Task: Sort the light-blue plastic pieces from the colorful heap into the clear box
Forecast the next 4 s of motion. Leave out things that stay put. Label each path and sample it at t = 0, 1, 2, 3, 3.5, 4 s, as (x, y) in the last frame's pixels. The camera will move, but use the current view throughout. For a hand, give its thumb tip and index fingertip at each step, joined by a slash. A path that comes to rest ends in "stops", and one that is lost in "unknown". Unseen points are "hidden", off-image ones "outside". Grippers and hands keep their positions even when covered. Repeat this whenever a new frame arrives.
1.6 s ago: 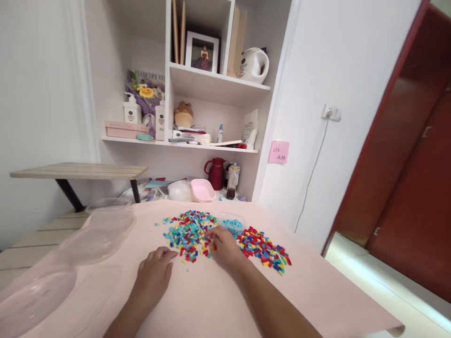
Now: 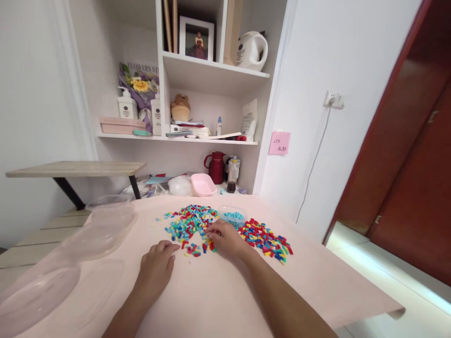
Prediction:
small light-blue plastic piece: hidden (212, 232) (212, 232) (234, 206) hidden hidden
right hand: (212, 235)/(205, 235) (220, 234)/(211, 235) (219, 238)/(212, 237) (237, 207)/(236, 204) (215, 231)/(211, 232) (209, 243)/(207, 242)

